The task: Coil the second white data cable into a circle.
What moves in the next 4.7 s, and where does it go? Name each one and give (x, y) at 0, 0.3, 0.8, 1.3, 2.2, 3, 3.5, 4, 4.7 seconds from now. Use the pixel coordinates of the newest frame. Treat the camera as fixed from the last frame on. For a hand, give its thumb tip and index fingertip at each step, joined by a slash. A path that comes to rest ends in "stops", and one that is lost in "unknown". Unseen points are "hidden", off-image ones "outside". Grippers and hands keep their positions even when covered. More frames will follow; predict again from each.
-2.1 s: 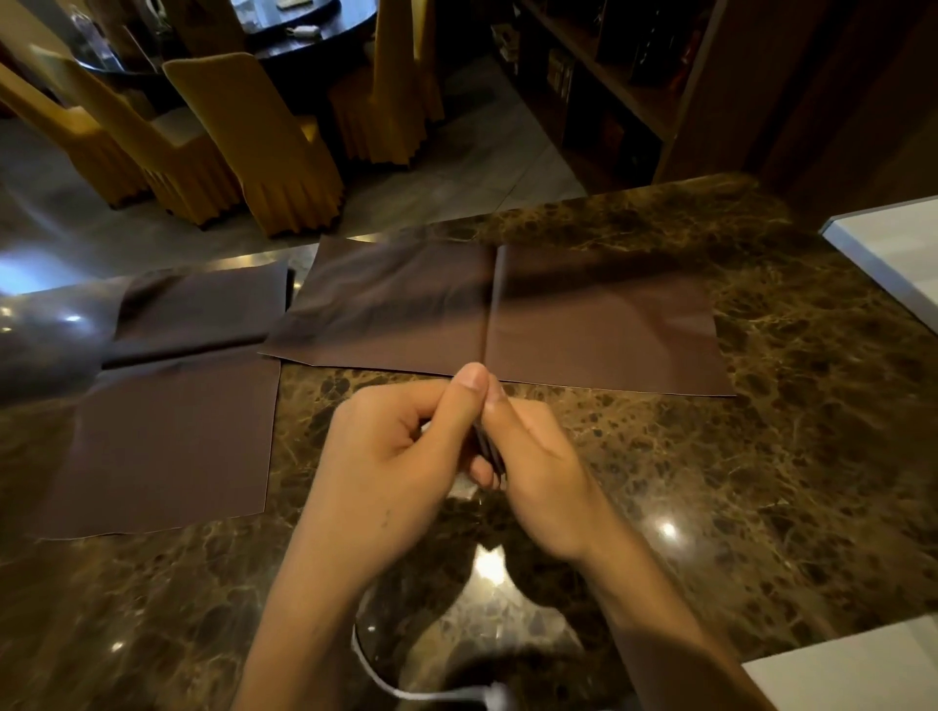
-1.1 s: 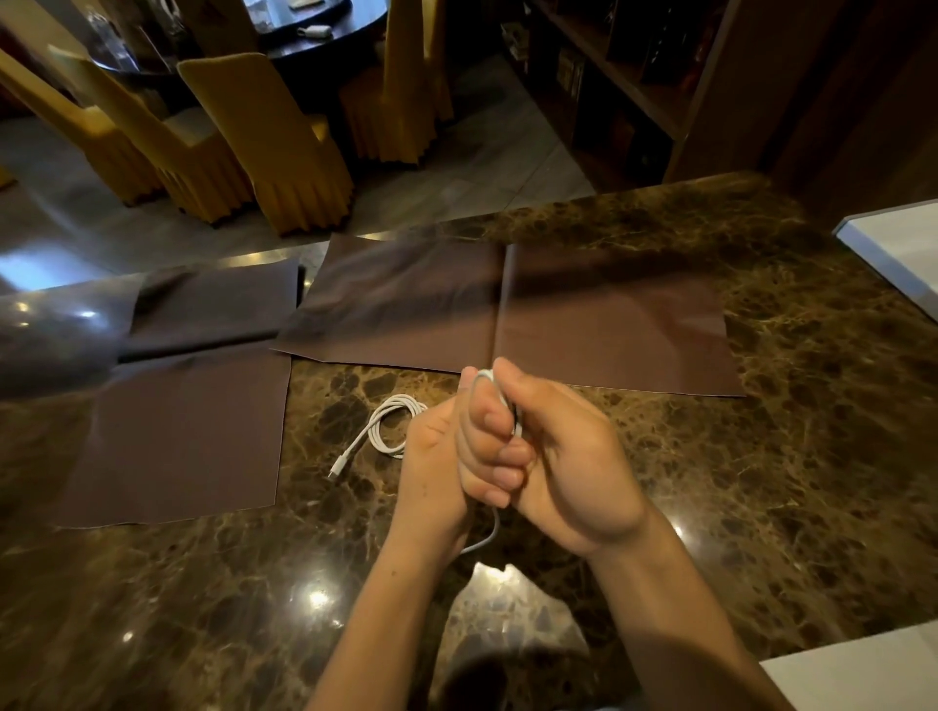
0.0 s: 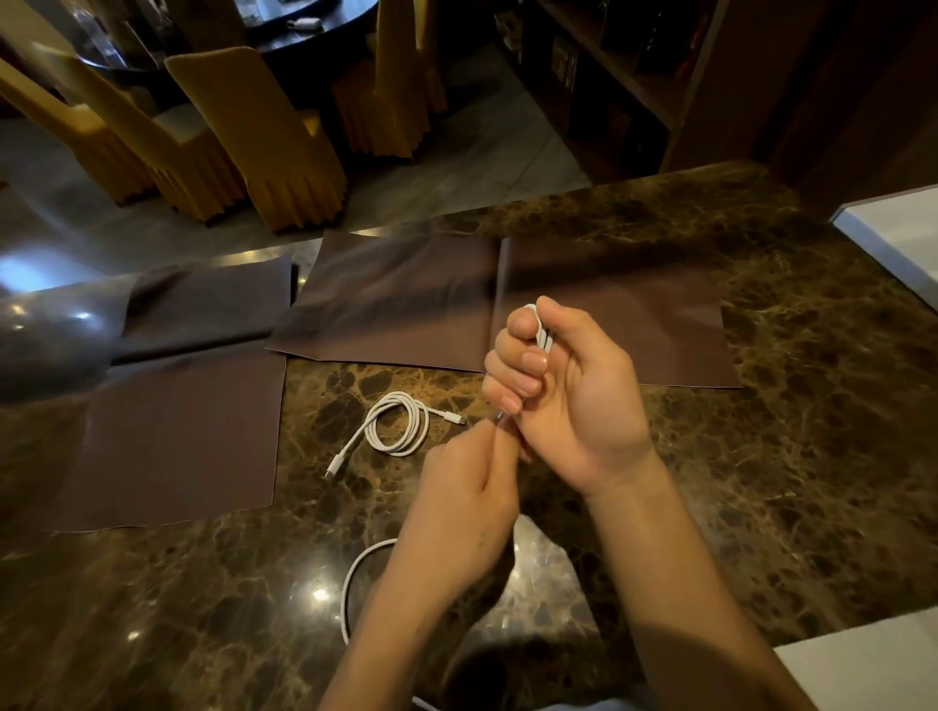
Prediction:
white data cable: (533, 352) (534, 372) (488, 453) (410, 530) (529, 356) (454, 453) (421, 504) (506, 408) (578, 371)
left hand: (508, 423)/(516, 479) (514, 435)/(523, 490) (485, 399)/(472, 495) (425, 388)/(409, 507) (489, 416)/(506, 490) (499, 399)/(486, 485) (438, 348)/(391, 444) (472, 411)/(533, 474) (525, 443)/(557, 438)
right hand: (529, 300)/(520, 339) (523, 319)/(504, 364) (462, 386)/(455, 458) (392, 463)/(394, 588) (525, 294)/(527, 358) (460, 374)/(455, 456) (412, 425)/(393, 543) (504, 348)/(534, 453) (601, 318)/(569, 395)

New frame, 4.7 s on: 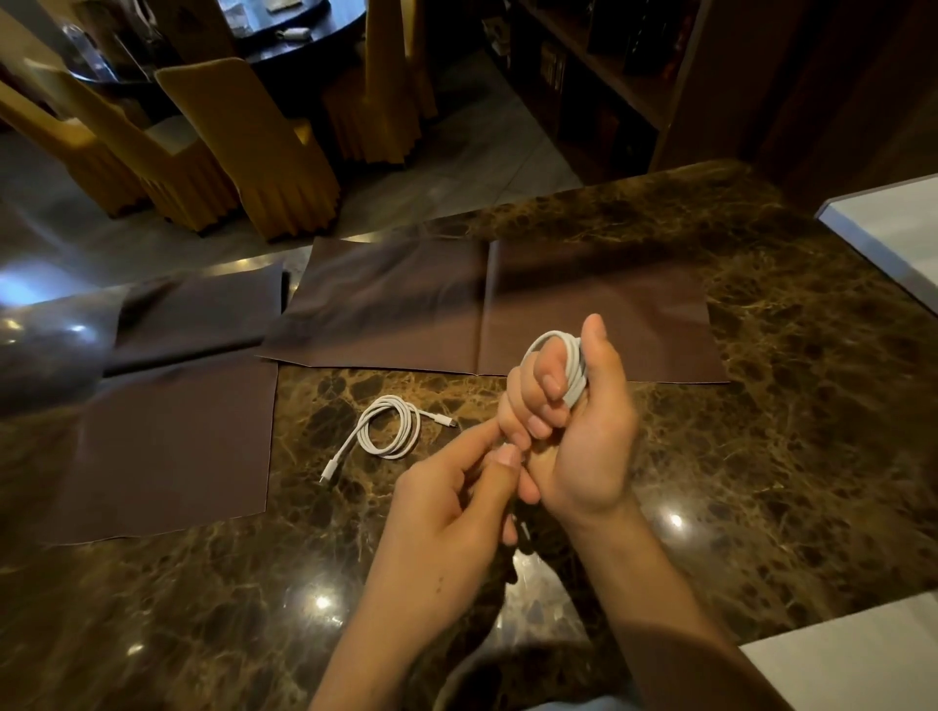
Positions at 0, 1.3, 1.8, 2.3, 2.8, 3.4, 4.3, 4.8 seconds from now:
white data cable: (558, 369) (510, 394) (527, 400) (507, 406) (477, 438) (497, 446) (475, 446) (479, 442)
left hand: (509, 442)/(540, 436) (500, 428)/(493, 392) (522, 421)/(507, 387) (465, 400)/(513, 445) (434, 410)/(494, 469) (462, 427)/(482, 471) (443, 418)/(472, 417) (454, 419)/(493, 417)
right hand: (579, 316)/(549, 393) (537, 339)/(537, 417) (556, 334)/(579, 422) (512, 353)/(554, 439) (490, 383)/(470, 463) (475, 380)/(480, 468) (490, 363)/(488, 430) (493, 368)/(480, 434)

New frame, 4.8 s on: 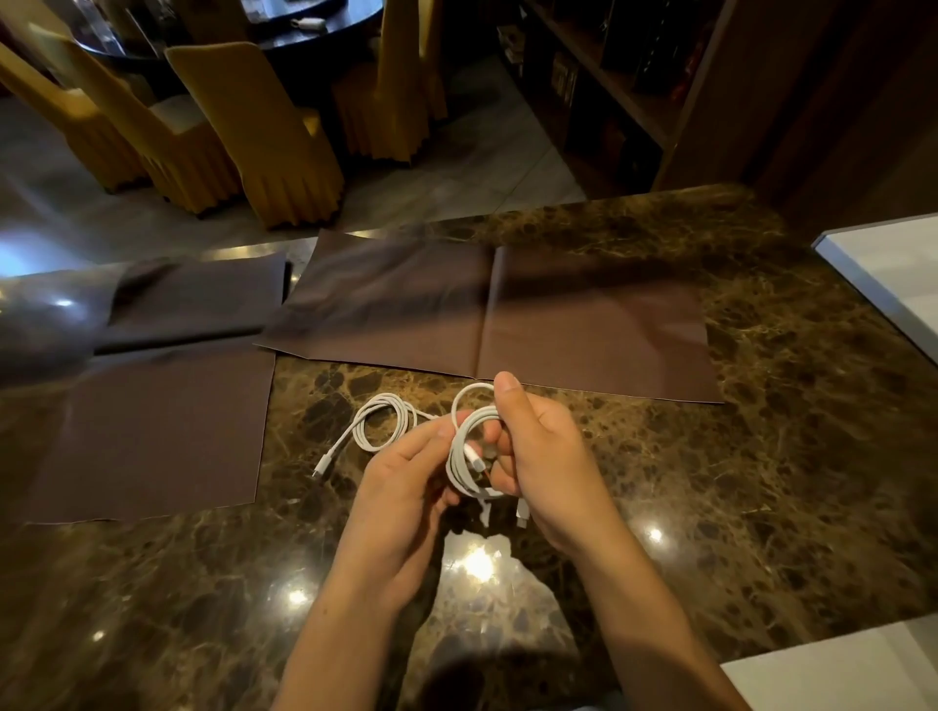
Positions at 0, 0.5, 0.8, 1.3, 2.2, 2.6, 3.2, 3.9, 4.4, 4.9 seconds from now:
white data cable: (481, 447) (485, 445) (540, 434) (510, 448) (472, 435) (475, 441) (493, 455) (467, 465) (441, 458) (453, 444)
left hand: (458, 422)/(496, 422) (480, 464)/(483, 413) (393, 504)/(410, 492) (504, 423)/(528, 447) (444, 403)/(460, 446) (454, 406)/(474, 457) (461, 414)/(476, 468) (433, 429)/(449, 470) (400, 433)/(442, 449) (369, 406)/(368, 385)
right hand: (499, 374)/(482, 438) (501, 378)/(489, 442) (573, 359)/(560, 406) (527, 365)/(501, 437) (508, 454)/(501, 440) (486, 440)/(496, 418) (528, 431)/(493, 450) (569, 430)/(543, 426) (466, 444)/(447, 428) (474, 433)/(460, 420)

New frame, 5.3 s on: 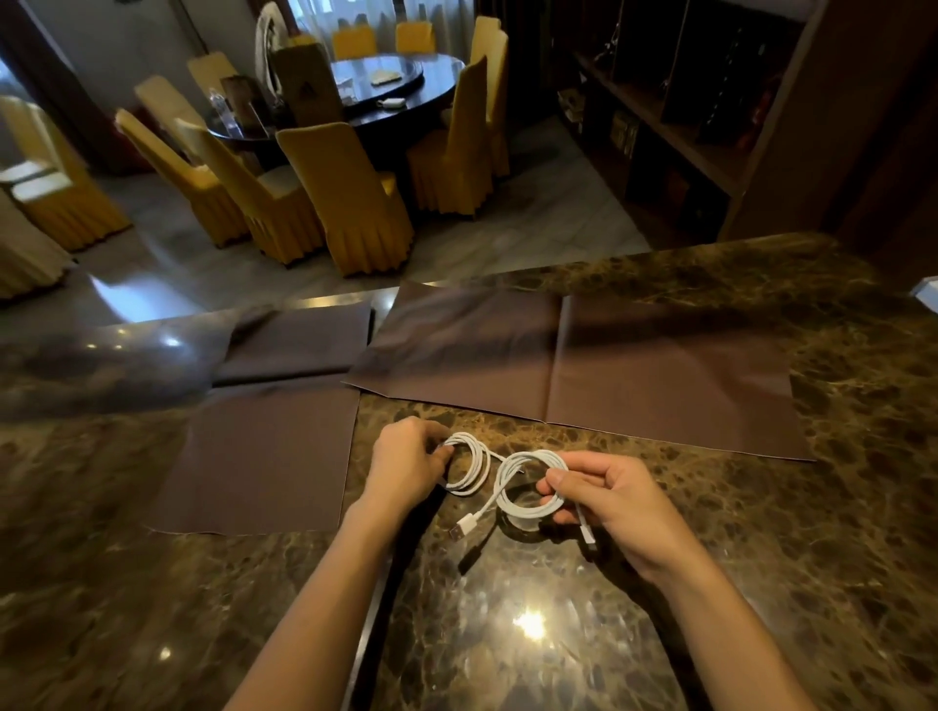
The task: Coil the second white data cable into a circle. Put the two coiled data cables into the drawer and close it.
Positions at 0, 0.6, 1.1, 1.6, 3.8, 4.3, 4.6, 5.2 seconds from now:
white data cable: (531, 485) (521, 507) (494, 570) (538, 667) outside outside outside outside
white data cable: (463, 463) (440, 474) (406, 530) (439, 613) hidden hidden (826, 706) outside
left hand: (451, 442)/(451, 428) (427, 448)/(426, 431) (397, 497)/(401, 477) (436, 569)/(445, 545) unknown
right hand: (548, 474)/(534, 461) (541, 505)/(525, 481) (508, 578)/(500, 547) (562, 688)/(553, 643) outside outside outside outside

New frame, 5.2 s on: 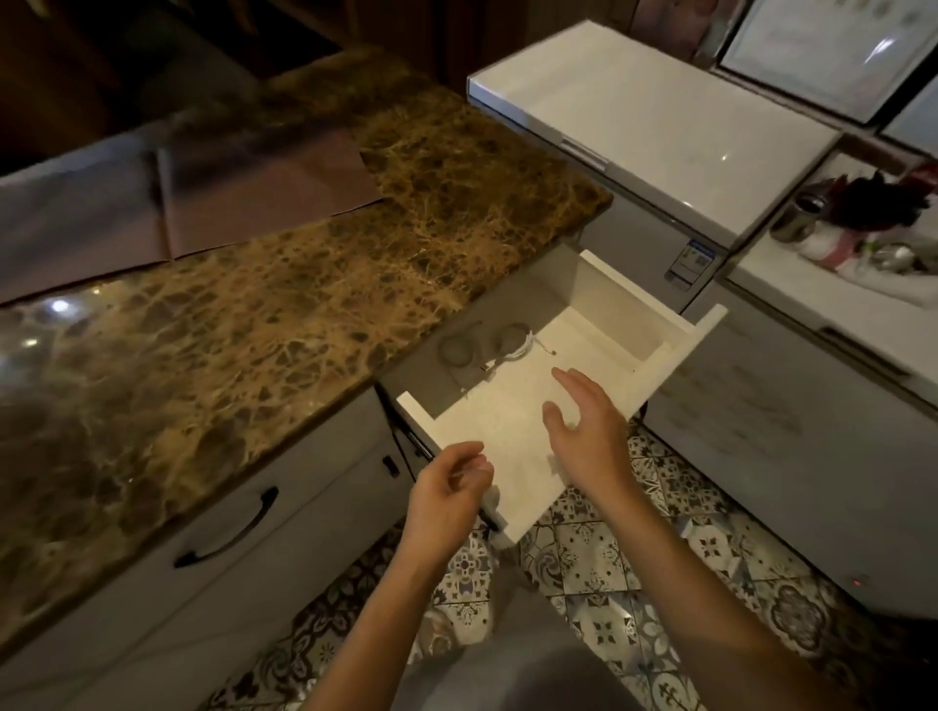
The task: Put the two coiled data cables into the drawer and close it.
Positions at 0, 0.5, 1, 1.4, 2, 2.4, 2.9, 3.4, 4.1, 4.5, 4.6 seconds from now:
white drawer with black handle: (539, 384) (542, 395) (551, 392) (546, 382) (526, 369) (519, 353) (514, 349) (512, 344) (501, 327) (492, 324) (491, 323)
left hand: (484, 461)/(485, 444) (500, 547)/(508, 546) (511, 539)/(514, 535) (501, 534)/(507, 524) (478, 508)/(486, 497) (460, 486)/(469, 478) (444, 469)/(455, 459) (427, 455)/(441, 451) (345, 438)/(406, 429) (337, 434)/(389, 423) (336, 432)/(389, 420)
right hand: (548, 405)/(554, 370) (552, 471)/(612, 432) (549, 476)/(592, 445) (539, 468)/(585, 437) (508, 438)/(556, 411) (494, 421)/(540, 394) (477, 405)/(524, 380) (467, 392)/(513, 367) (427, 352)/(478, 333) (433, 339)/(452, 337) (434, 338)/(451, 336)

